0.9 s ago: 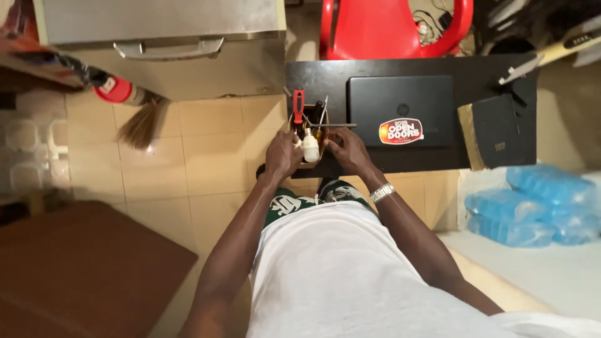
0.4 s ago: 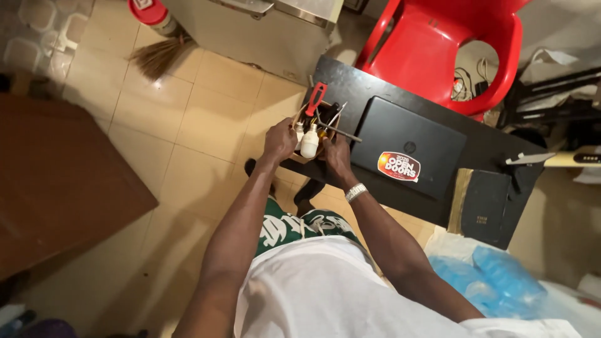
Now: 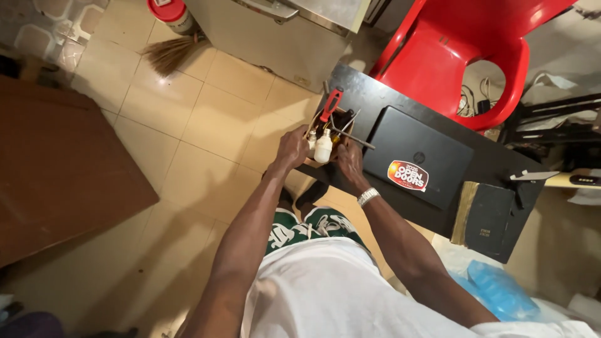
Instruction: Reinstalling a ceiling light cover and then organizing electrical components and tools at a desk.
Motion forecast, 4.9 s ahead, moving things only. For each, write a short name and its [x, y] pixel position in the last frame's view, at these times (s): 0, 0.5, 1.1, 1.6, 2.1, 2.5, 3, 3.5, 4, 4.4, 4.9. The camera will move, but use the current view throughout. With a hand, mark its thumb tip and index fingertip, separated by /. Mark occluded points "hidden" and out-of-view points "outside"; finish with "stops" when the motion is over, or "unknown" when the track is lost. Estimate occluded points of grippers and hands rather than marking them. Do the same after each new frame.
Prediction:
small cardboard box of tools and bulbs: [327, 137] [289, 155] [240, 246] outside outside outside outside outside outside [142, 336] outside
left hand: [305, 140]/[311, 128] [265, 159]/[263, 152] [211, 278]/[219, 259] outside outside outside outside outside outside outside outside
right hand: [341, 145]/[338, 145] [314, 153]/[312, 153] [254, 226]/[251, 224] [174, 333]/[171, 326] outside outside outside outside [134, 334]/[135, 333] [148, 325]/[145, 322] [144, 337]/[145, 334]

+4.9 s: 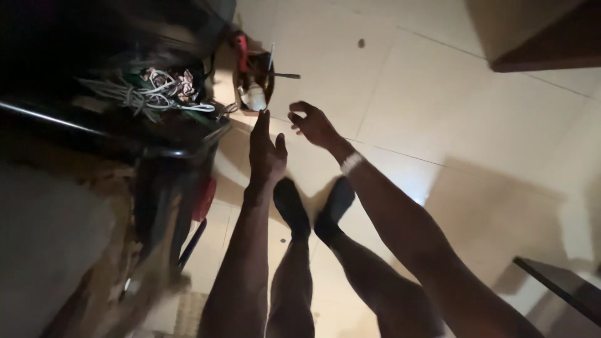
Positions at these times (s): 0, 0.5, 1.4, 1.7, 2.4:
left hand: [282, 136]/[265, 109] outside unknown
right hand: [291, 115]/[290, 111] outside unknown

